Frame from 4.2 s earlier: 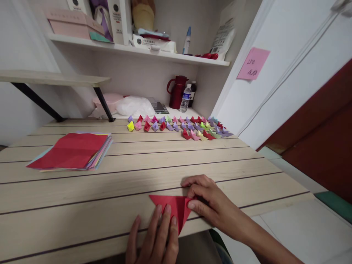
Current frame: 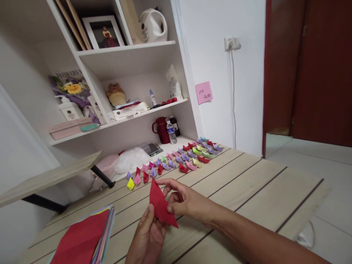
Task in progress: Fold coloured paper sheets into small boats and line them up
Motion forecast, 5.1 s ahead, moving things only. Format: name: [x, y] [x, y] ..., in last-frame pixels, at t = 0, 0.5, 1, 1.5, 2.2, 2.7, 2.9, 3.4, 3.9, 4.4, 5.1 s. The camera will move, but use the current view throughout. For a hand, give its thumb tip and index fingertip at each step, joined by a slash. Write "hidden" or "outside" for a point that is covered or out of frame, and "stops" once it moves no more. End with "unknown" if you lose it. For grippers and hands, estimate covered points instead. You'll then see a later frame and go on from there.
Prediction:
red origami paper: [161, 205] [157, 202] [159, 202] [166, 203] [172, 212] [171, 208] [173, 208] [185, 241] outside outside outside
left hand: [156, 203]/[162, 193] [153, 202]/[157, 191] [151, 202]/[156, 189] [161, 205]/[164, 202] [161, 204]/[168, 199] [159, 206]/[159, 209] [161, 207]/[159, 215] [172, 233]/[171, 244] outside/[169, 254] outside outside
right hand: [169, 216]/[157, 184] [166, 206]/[158, 185] [171, 215]/[157, 183] [170, 210]/[159, 184] [169, 212]/[168, 207] [168, 210]/[168, 202] [168, 214]/[166, 198] [183, 233]/[182, 228] outside/[200, 262] outside/[201, 257] outside

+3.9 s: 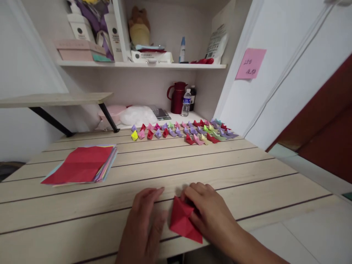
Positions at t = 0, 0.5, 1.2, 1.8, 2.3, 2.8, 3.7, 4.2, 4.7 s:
red origami paper: [183, 219] [196, 228] [198, 232] [200, 233] [196, 230] [201, 233] outside [203, 259] [200, 251]
left hand: [161, 213]/[162, 192] [180, 241]/[186, 214] [199, 257]/[195, 223] [187, 235]/[189, 211] [178, 225]/[182, 201] [197, 253]/[201, 232] outside/[196, 244] unknown
right hand: [194, 211]/[184, 205] [206, 227]/[189, 203] outside/[197, 217] [208, 225]/[200, 217] [201, 217]/[191, 191] [209, 222]/[199, 200] [214, 263]/[202, 248] unknown

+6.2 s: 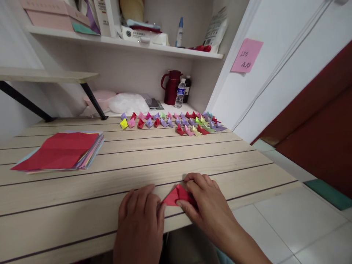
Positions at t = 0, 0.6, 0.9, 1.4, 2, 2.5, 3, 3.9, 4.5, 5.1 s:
red origami paper: [177, 196] [180, 195] [179, 194] [186, 236] [163, 163] [147, 153] [144, 155] [144, 159] [145, 158] [144, 161]
left hand: [161, 206]/[161, 200] [181, 231]/[182, 203] [178, 222]/[183, 202] [164, 236]/[174, 234] [162, 179]/[160, 188] [135, 147]/[143, 153] [135, 147]/[144, 153] [138, 151]/[143, 155] [140, 153]/[143, 154] [140, 154]/[144, 153]
right hand: [181, 198]/[183, 191] [204, 193]/[192, 179] [193, 227]/[184, 202] [194, 228]/[179, 215] [160, 164]/[169, 163] [144, 143]/[149, 153] [142, 146]/[147, 156] stops

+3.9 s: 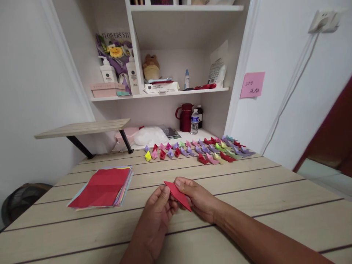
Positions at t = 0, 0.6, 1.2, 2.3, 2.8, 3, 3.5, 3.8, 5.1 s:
red origami paper: [178, 195] [179, 194] [177, 198] [161, 188] [164, 188] [168, 187] [171, 187] [171, 188] outside
left hand: [171, 187]/[175, 190] [174, 189]/[175, 190] [173, 189]/[175, 188] [158, 190]/[156, 193] [166, 190]/[162, 192] [170, 190]/[166, 193] [169, 191]/[166, 186] [168, 193]/[167, 182] outside
right hand: [175, 181]/[178, 193] [176, 181]/[178, 192] [174, 182]/[178, 194] [173, 192]/[166, 189] [168, 202]/[165, 185] [174, 193]/[167, 186] [179, 189]/[174, 188] [178, 192]/[174, 190] outside

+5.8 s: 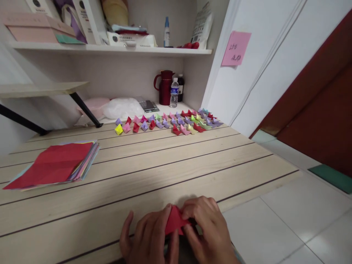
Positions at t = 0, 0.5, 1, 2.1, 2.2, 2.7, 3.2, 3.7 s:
red origami paper: [175, 221] [185, 229] [184, 225] [182, 224] [182, 224] [181, 223] [178, 216] [182, 218]
left hand: [166, 224]/[171, 209] [165, 234]/[154, 205] [168, 226]/[179, 210] [168, 220]/[178, 203] [168, 219]/[178, 202] [172, 221]/[179, 202] [168, 227]/[173, 201] [179, 230]/[179, 205]
right hand: [189, 219]/[184, 223] [194, 223]/[193, 227] [192, 220]/[185, 220] [190, 224]/[178, 206] [191, 227]/[178, 207] [197, 228]/[180, 213] [194, 234]/[180, 219] [195, 226]/[183, 210]

